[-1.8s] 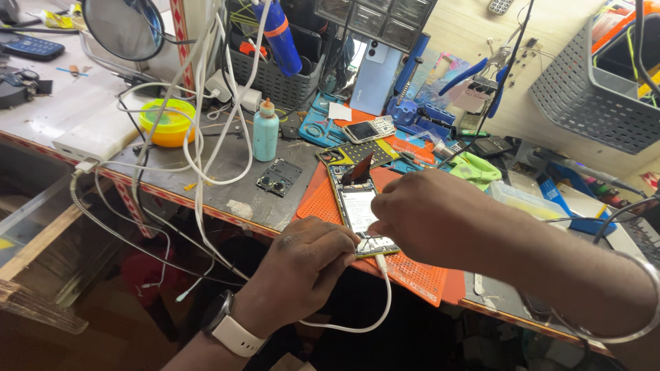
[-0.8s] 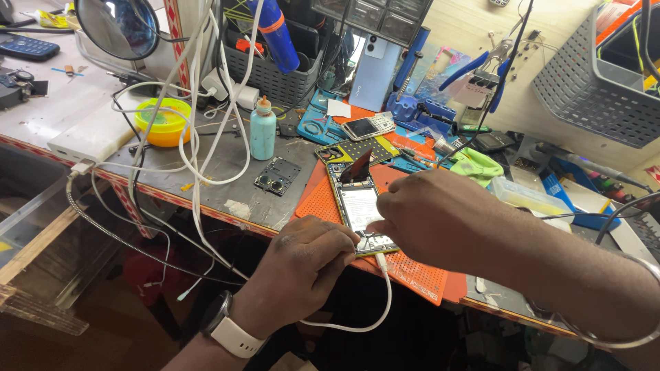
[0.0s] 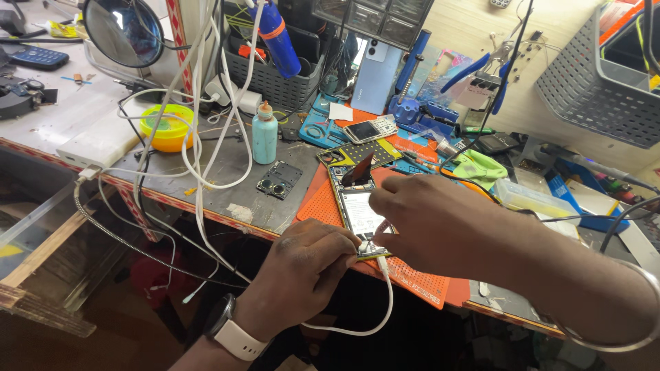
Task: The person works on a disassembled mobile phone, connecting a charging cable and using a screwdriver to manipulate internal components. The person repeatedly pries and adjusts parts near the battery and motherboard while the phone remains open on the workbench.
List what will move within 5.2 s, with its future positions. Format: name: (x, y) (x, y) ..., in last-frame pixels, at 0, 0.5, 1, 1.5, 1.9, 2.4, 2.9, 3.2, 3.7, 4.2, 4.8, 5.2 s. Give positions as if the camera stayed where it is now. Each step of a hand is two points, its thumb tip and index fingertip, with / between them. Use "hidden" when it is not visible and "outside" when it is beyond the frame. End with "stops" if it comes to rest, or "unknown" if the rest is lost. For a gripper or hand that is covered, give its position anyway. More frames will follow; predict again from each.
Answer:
purple precision screwdriver: (384, 226) (410, 214) (440, 216) (434, 222) (433, 224) (434, 225) (432, 225) (432, 226) (456, 224) (443, 228) stops
left hand: (352, 258)/(349, 253) (355, 252)/(353, 245) (378, 236)/(374, 230) (384, 234)/(379, 224) (385, 237)/(379, 227) (384, 235)/(379, 227) (385, 234)/(379, 226) (385, 235)/(379, 227) (393, 305)/(387, 252) (394, 300)/(385, 251) stops
right hand: (372, 237)/(388, 224) (420, 227)/(422, 215) (440, 225)/(457, 199) (433, 229)/(450, 203) (431, 231)/(447, 207) (432, 230)/(450, 213) (430, 232)/(447, 215) (430, 232)/(446, 214) (448, 229)/(482, 196) (438, 235)/(464, 199) stops

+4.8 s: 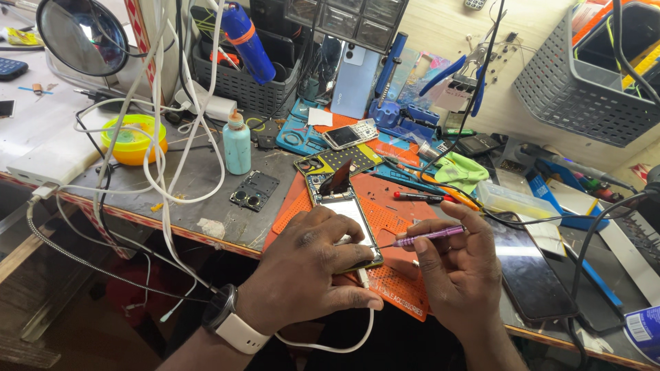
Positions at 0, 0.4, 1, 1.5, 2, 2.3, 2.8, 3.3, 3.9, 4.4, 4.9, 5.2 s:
purple precision screwdriver: (426, 237) (426, 237) (413, 229) (400, 228) (399, 226) (398, 229) (402, 221) (404, 217) (406, 225) (439, 209) (618, 276) (590, 272)
left hand: (378, 314)/(367, 263) (379, 314)/(368, 264) (379, 314)/(367, 263) (379, 320)/(368, 263) (380, 326)/(365, 262) (378, 322)/(369, 257) (379, 319)/(377, 252) (380, 320)/(374, 253) (375, 340)/(379, 254) (375, 346)/(381, 259) (371, 339)/(379, 257) (370, 338)/(379, 258)
right hand: (420, 245)/(445, 207) (420, 246)/(444, 207) (408, 239)/(423, 190) (393, 228)/(397, 187) (392, 220)/(395, 192) (386, 217)/(390, 186) (396, 219)/(399, 187) (394, 216)/(398, 187) (390, 230)/(401, 201) (424, 226)/(438, 185) (608, 282)/(596, 264) (581, 277)/(575, 254)

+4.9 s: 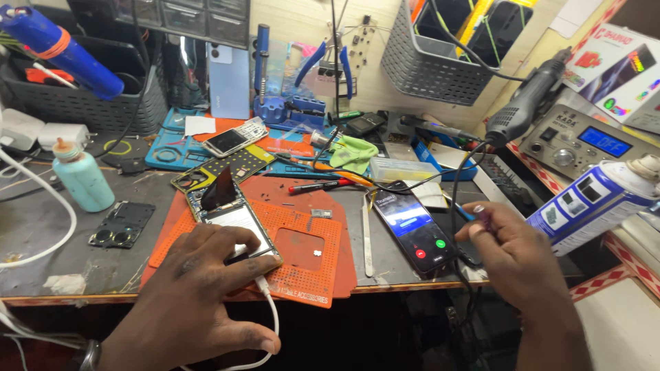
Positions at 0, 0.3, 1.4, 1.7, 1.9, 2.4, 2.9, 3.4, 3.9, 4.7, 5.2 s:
purple precision screwdriver: (482, 218) (462, 221) (325, 225) (326, 223) (327, 218) (330, 219) (316, 194) (293, 185) (312, 219) (298, 234) (328, 222)
left hand: (276, 351)/(274, 262) (276, 349)/(275, 262) (264, 334)/(249, 263) (256, 327)/(234, 261) (151, 270)/(125, 252) (111, 257)/(83, 238) (186, 239)/(167, 227) (185, 240)/(164, 228) (232, 256)/(225, 231) (242, 261)/(230, 255) (257, 311)/(249, 270)
right hand: (475, 225)/(466, 212) (455, 227)/(449, 207) (316, 232)/(323, 199) (318, 224)/(344, 188) (326, 216)/(347, 188) (328, 217)/(347, 188) (316, 193)/(324, 185) (290, 184)/(291, 178) (323, 216)/(326, 201) (307, 236)/(312, 220) (328, 223)/(348, 188)

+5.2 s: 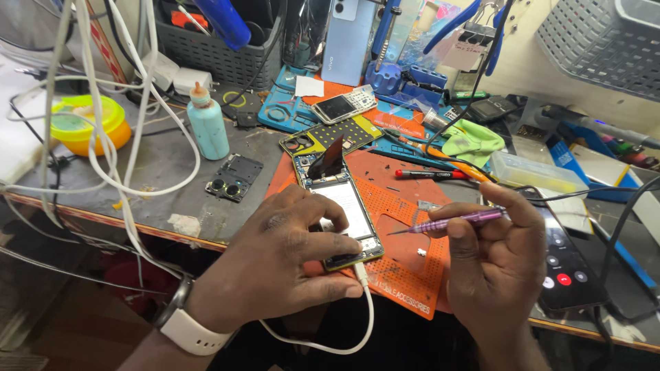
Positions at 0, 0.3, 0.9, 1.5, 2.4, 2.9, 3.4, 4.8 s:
purple precision screwdriver: (452, 222) (437, 227) (414, 231) (403, 228) (404, 226) (422, 215) hidden (411, 185)
left hand: (358, 300)/(353, 253) (356, 307)/(351, 256) (356, 305)/(352, 254) (355, 304)/(351, 253) (356, 315)/(352, 256) (357, 323)/(356, 266) (256, 315)/(214, 240) (335, 246)/(304, 252)
right hand: (451, 223)/(488, 187) (441, 231)/(467, 190) (434, 230)/(426, 201) (403, 221)/(400, 199) (401, 222)/(405, 195) (412, 229)/(424, 186) unknown

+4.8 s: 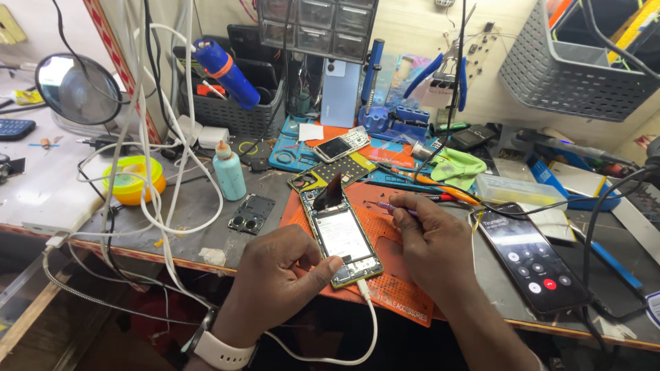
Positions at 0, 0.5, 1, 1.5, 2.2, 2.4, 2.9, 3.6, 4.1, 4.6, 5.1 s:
purple precision screwdriver: (397, 209) (397, 232) (384, 241) (387, 240) (393, 236) (410, 234) (409, 242) (403, 243) (388, 241) (373, 240) hidden
left hand: (336, 263)/(312, 271) (330, 244)/(318, 234) (336, 245)/(332, 239) (338, 249)/(332, 243) (343, 258)/(332, 240) (344, 283)/(343, 253) (343, 306)/(345, 276) (344, 306)/(344, 276) (343, 307)/(345, 276) (341, 306)/(343, 277) (337, 311)/(337, 280)
right hand: (396, 212)/(394, 199) (401, 238)/(396, 220) (393, 250)/(389, 230) (395, 250)/(393, 228) (402, 243)/(411, 214) (417, 237)/(438, 204) (414, 240)/(425, 199) (409, 244)/(418, 205) (394, 245)/(392, 203) (368, 243)/(366, 210) (366, 246)/(367, 217)

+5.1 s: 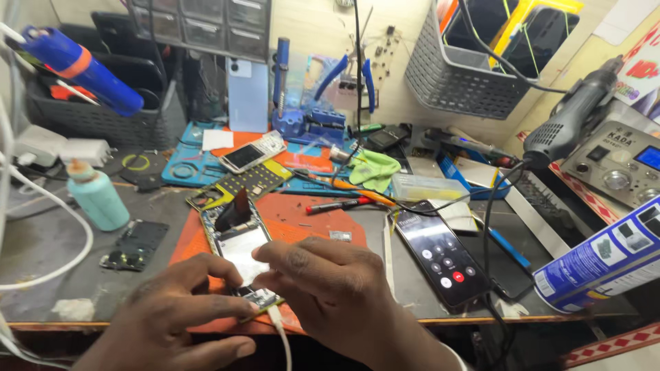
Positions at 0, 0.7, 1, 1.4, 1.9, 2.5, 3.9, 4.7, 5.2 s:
purple precision screwdriver: hidden hidden hidden (306, 248) (354, 246) (355, 242) (322, 230) (310, 236) (309, 236)
left hand: (248, 352)/(249, 312) (220, 325)/(224, 296) (255, 362)/(255, 310) (240, 339)/(236, 289) (243, 230)/(238, 223) (279, 207)/(276, 211) (250, 268)/(244, 269) (258, 272)/(255, 265) (259, 272)/(257, 264)
right hand: (265, 279)/(262, 247) (282, 284)/(267, 248) (288, 290)/(281, 252) (299, 259)/(308, 212) (352, 247)/(378, 213) (351, 245)/(368, 213) (317, 233)/(341, 196) (307, 241)/(331, 202) (307, 240)/(328, 202)

